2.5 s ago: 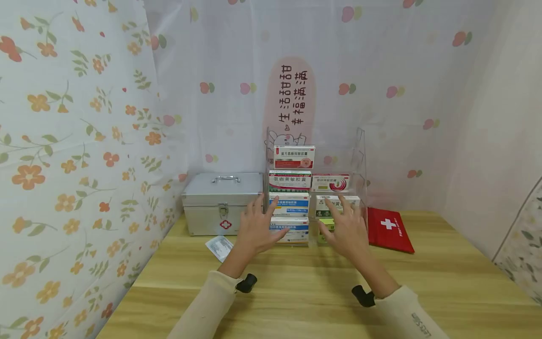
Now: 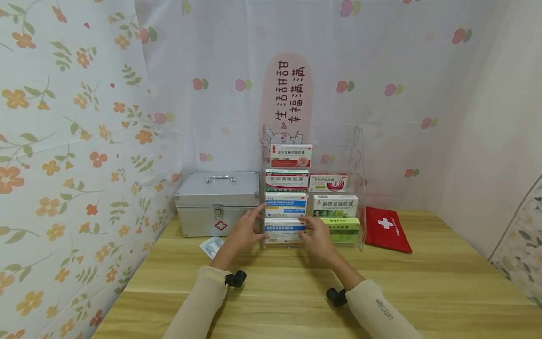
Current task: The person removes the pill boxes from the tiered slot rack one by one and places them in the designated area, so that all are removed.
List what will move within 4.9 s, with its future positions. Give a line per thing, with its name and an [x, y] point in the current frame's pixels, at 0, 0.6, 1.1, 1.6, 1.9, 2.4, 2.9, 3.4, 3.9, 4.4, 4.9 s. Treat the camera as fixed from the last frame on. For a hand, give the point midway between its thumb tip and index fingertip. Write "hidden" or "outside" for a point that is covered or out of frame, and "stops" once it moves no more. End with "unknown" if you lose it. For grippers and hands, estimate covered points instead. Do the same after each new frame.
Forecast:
blue and white pill box: [285, 231] [285, 231] [285, 231] [287, 228] [288, 227] [295, 217] [299, 216] [300, 221] [299, 230] [297, 240] [295, 249]
right hand: [301, 228] [300, 228] [301, 229] [303, 225] [305, 222] [312, 215] [317, 213] [319, 216] [322, 225] [318, 234] [316, 240]

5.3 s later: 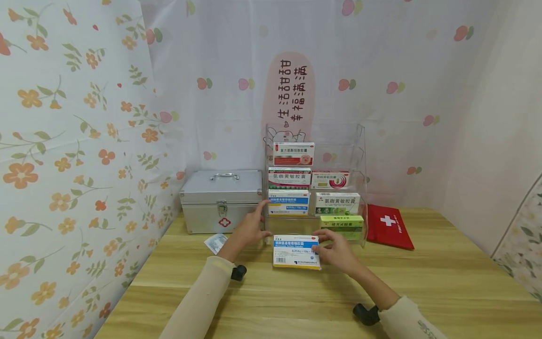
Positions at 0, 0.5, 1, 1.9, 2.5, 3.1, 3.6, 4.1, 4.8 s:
right hand: [315, 242] [315, 242] [313, 244] [309, 247] [306, 248] [305, 248] [304, 249] [303, 249] [316, 243]

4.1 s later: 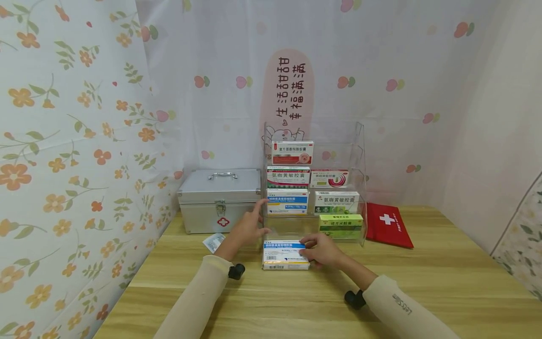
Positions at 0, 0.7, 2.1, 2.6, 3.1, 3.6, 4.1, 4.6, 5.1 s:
right hand: [302, 249] [315, 242] [352, 227] [352, 221] [352, 221] [350, 224] stops

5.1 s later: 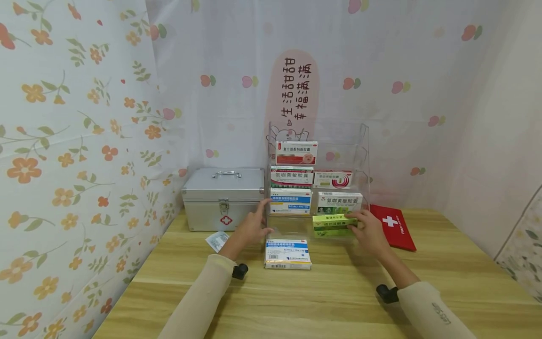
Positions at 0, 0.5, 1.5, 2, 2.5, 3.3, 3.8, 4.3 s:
lime green pill box: [335, 226] [332, 222] [335, 235] [339, 246] [340, 254] [337, 255] stops
right hand: [350, 223] [350, 218] [355, 230] [360, 239] [359, 245] [355, 246] [354, 248] [352, 251]

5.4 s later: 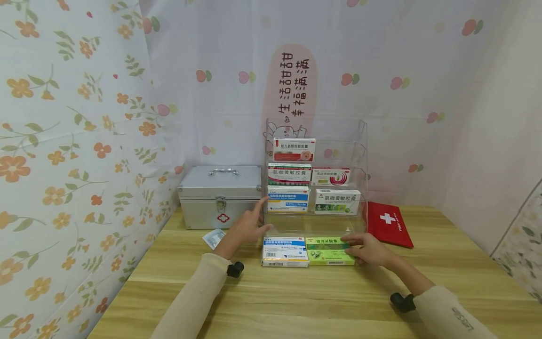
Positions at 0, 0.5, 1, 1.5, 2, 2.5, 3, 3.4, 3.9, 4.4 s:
right hand: [346, 247] [345, 248] [346, 249] [351, 244] [355, 233] [355, 221] [354, 206] [351, 202] stops

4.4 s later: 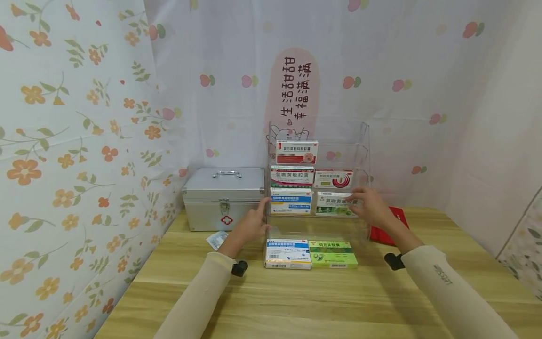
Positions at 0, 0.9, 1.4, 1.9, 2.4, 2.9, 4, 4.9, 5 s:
white pill box with green band: [338, 204] [335, 203] [336, 200] [337, 197] [341, 188] [347, 192] [354, 218] [368, 238] [369, 239]
right hand: [351, 206] [352, 205] [354, 201] [356, 197] [361, 190] [368, 189] [377, 212] [391, 231] [392, 233]

